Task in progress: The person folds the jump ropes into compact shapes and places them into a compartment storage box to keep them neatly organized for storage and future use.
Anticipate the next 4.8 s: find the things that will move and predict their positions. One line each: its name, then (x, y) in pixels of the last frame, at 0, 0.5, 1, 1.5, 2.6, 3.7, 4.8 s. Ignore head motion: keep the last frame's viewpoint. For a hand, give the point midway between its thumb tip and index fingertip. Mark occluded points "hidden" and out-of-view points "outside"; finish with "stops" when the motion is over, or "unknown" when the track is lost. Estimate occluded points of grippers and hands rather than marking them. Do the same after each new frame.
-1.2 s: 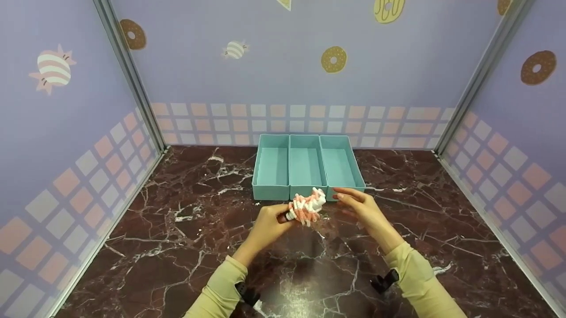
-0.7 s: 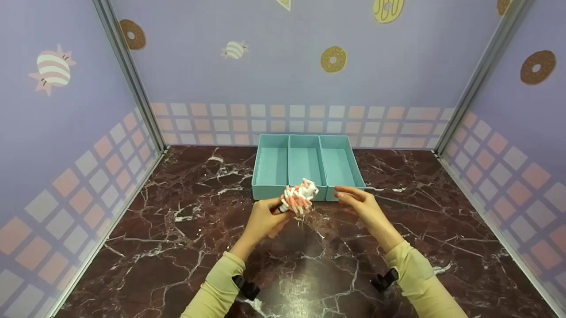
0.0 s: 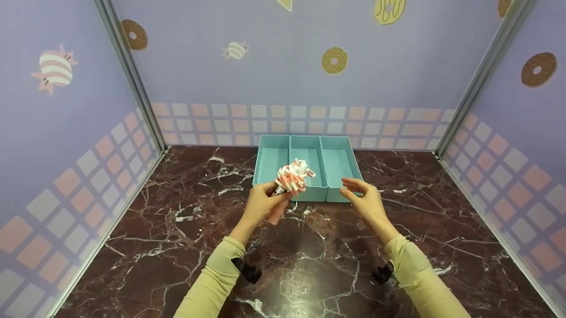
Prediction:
pink and white bundled jump rope: (289, 184) (288, 183) (287, 172) (287, 168) (280, 168) (269, 160) (269, 148)
left hand: (286, 189) (285, 188) (283, 180) (285, 173) (280, 170) (270, 161) (270, 149)

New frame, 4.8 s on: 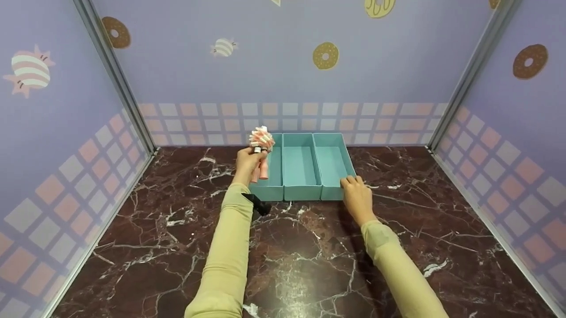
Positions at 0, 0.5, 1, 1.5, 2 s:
pink and white bundled jump rope: (261, 148) (261, 154) (265, 167) stops

